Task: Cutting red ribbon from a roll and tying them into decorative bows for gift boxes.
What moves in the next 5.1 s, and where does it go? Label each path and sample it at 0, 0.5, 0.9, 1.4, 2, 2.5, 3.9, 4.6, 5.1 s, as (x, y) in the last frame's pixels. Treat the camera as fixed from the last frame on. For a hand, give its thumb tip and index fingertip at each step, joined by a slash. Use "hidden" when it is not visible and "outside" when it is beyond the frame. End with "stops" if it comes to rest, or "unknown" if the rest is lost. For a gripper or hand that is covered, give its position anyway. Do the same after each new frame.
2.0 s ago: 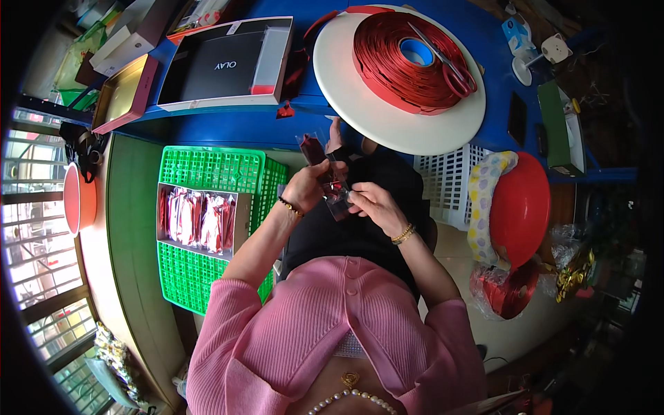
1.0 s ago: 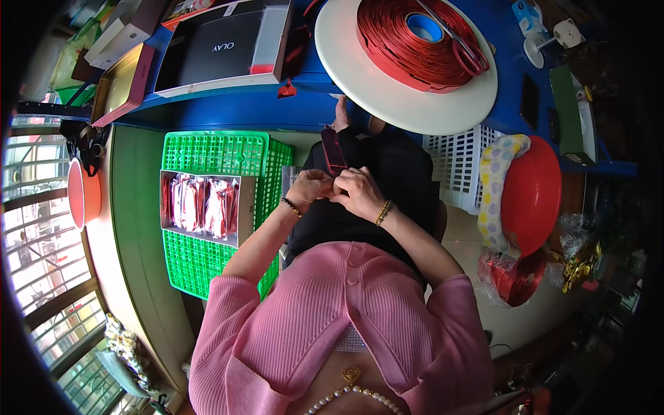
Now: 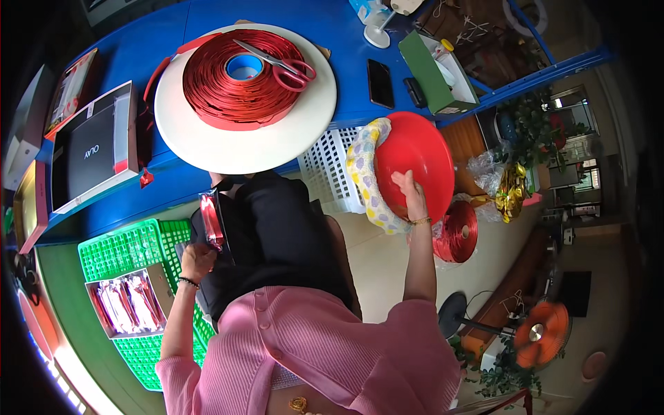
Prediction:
red-handled scissors: (280, 65) (280, 65) (280, 65) (280, 65) (280, 65) (280, 65) (273, 60) (247, 75) (217, 78)
large red ribbon roll on white turntable: (244, 78) (244, 78) (244, 78) (244, 78) (244, 78) (244, 78) (244, 78) (258, 85) (247, 73)
length of notched red ribbon: hidden hidden hidden hidden hidden hidden (156, 154) (182, 276) (168, 199)
left hand: (214, 252)/(213, 257) (223, 260)/(229, 243) (216, 269)/(220, 257) (221, 257)/(219, 254) (221, 253)/(218, 255) (226, 247)/(219, 249) (157, 91)/(158, 93) (193, 361)/(188, 365) (173, 137)/(152, 116)
right hand: (411, 171)/(396, 173) (250, 245)/(236, 240) (240, 251)/(233, 250) (238, 252)/(239, 250) (228, 248)/(241, 251) (231, 240)/(248, 244) (299, 80)/(302, 72) (267, 105)/(273, 89) (244, 99)/(249, 82)

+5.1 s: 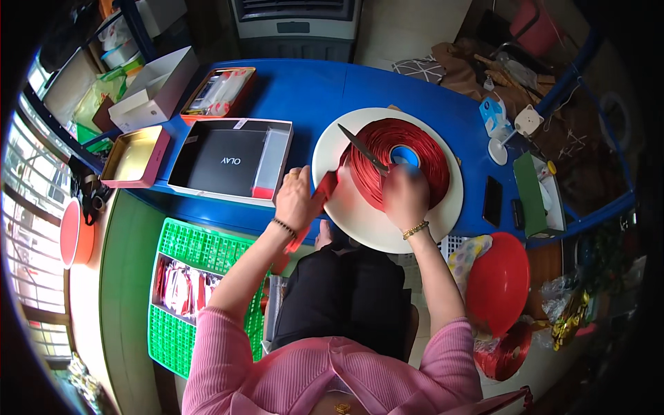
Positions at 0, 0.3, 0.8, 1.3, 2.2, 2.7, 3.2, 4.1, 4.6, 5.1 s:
red-handled scissors: (376, 162) (392, 160) (400, 154) (408, 167) (338, 250) (420, 156) (419, 161) stops
length of notched red ribbon: (296, 241) (301, 240) (313, 228) (295, 256) (294, 253) (271, 210) (295, 248) (303, 232) (242, 186) (269, 214)
left hand: (320, 193)/(308, 167) (317, 215)/(309, 206) (323, 232)/(314, 228) (299, 256)/(302, 261) (297, 244)/(302, 251) (277, 210)/(281, 204) (267, 233)/(283, 231) (307, 256)/(320, 216) (217, 145)/(241, 171) (277, 207)/(280, 193)
right hand: (389, 186)/(397, 174) (403, 183)/(412, 173) (416, 176)/(418, 165) (412, 187)/(419, 177) (351, 277)/(364, 270) (428, 170)/(437, 171) (325, 209)/(275, 222) (304, 233)/(307, 227) (289, 270)/(271, 243) (287, 229)/(284, 222)

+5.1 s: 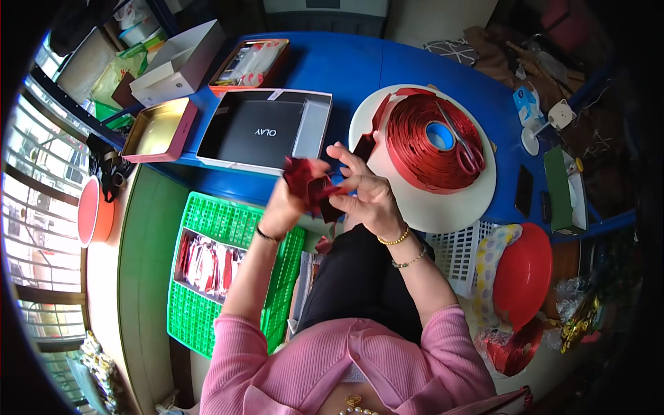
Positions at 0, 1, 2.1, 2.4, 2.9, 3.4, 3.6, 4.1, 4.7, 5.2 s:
length of notched red ribbon: (312, 188) (304, 188) (273, 165) (262, 179) (272, 175) (334, 217) (337, 233) (364, 283) (359, 301) (358, 308)
left hand: (321, 180)/(322, 165) (322, 194)/(315, 169) (278, 151)/(301, 162) (225, 151)/(259, 151) (261, 154)/(282, 152) (347, 228)/(354, 209) (344, 239)/(355, 232) (372, 291)/(375, 292) (362, 294)/(369, 292) (366, 296)/(373, 296)
right hand: (333, 204)/(331, 196) (325, 199)/(320, 187) (315, 239)/(310, 198) (330, 243)/(332, 239) (322, 252)/(317, 221) (381, 189)/(357, 179) (382, 248)/(377, 208) (363, 268)/(358, 253) (354, 283)/(351, 274) (359, 289)/(355, 276)

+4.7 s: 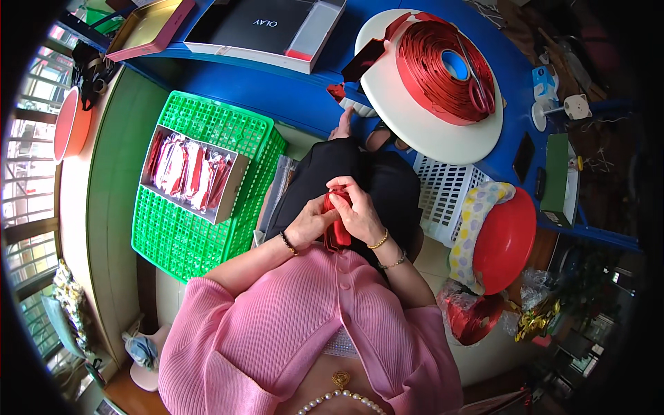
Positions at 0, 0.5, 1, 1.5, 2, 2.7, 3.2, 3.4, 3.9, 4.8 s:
length of notched red ribbon: (336, 218) (334, 224) (334, 206) (329, 192) (325, 185) (331, 198) (334, 197) (333, 203) (330, 214) (324, 163)
left hand: (340, 210)/(349, 210) (346, 213)/(353, 214) (346, 197)/(354, 194) (339, 190)/(348, 182) (336, 180)/(343, 176) (340, 190)/(351, 169) (343, 188)/(348, 192) (341, 194)/(342, 200) (340, 203)/(346, 207) (319, 144)/(328, 143)
right hand: (334, 194)/(333, 184) (339, 201)/(337, 185) (349, 180)/(352, 167) (344, 189)/(347, 189) (339, 171)/(355, 165) (349, 173)/(350, 169) (348, 177)/(348, 172) (346, 183)/(344, 177) (341, 193)/(331, 182) (328, 185)/(329, 190)

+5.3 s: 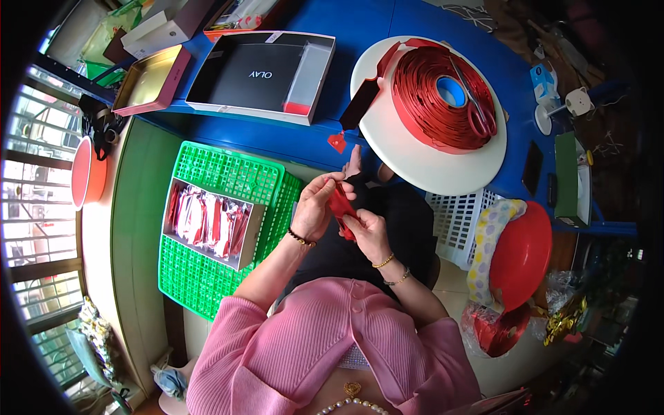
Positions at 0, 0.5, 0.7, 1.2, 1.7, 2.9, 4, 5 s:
length of notched red ribbon: (341, 209) (335, 186) (338, 178) (348, 174) (357, 184) (356, 177) (348, 188) (336, 200)
clear plastic sleeve: hidden hidden hidden hidden (299, 80) (341, 145) (327, 146) (327, 190)
left hand: (331, 180)/(343, 176) (323, 167)/(330, 164) (324, 157)/(331, 154) (289, 94)/(283, 94) (281, 83)/(280, 83) (340, 166)/(339, 165) (342, 160)/(354, 160) (323, 170)/(340, 177)
right hand: (345, 216)/(345, 224) (335, 203)/(342, 194) (339, 189)/(343, 187) (351, 190)/(358, 188) (357, 197)/(364, 195) (358, 189)/(363, 187) (347, 201)/(353, 196) (353, 217)/(351, 209)

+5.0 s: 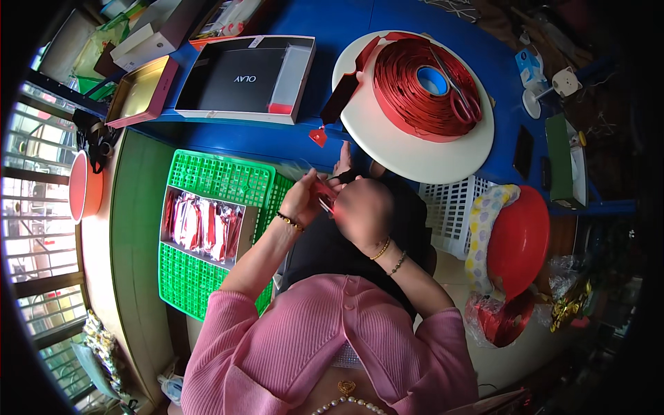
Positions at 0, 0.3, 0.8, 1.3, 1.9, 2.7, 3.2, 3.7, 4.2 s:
length of notched red ribbon: (326, 197) (318, 190) (314, 197) (331, 203) (336, 199) (337, 201) (343, 198) (347, 198) (338, 199)
clear plastic sleeve: (316, 188) (318, 190) (318, 200) (333, 210) (337, 203) (338, 207) (343, 205) (347, 205) (338, 201)
thin adhesive backing strip: hidden hidden hidden hidden (340, 226) (424, 222) hidden hidden hidden
left hand: (311, 168)/(329, 174) (329, 190)/(341, 192) (311, 185)/(328, 187) (333, 190)/(345, 197) (333, 221)/(334, 227) (330, 224)/(330, 231) (332, 220)/(331, 225) (336, 220)/(334, 225) (321, 225)/(319, 215)
right hand: (343, 213)/(340, 204) (338, 211)/(335, 204) (348, 223)/(348, 211) (336, 236)/(336, 231) (346, 228)/(357, 214) (436, 214)/(437, 214) (500, 238)/(489, 242) (381, 238)/(379, 224) (345, 236)/(339, 228)

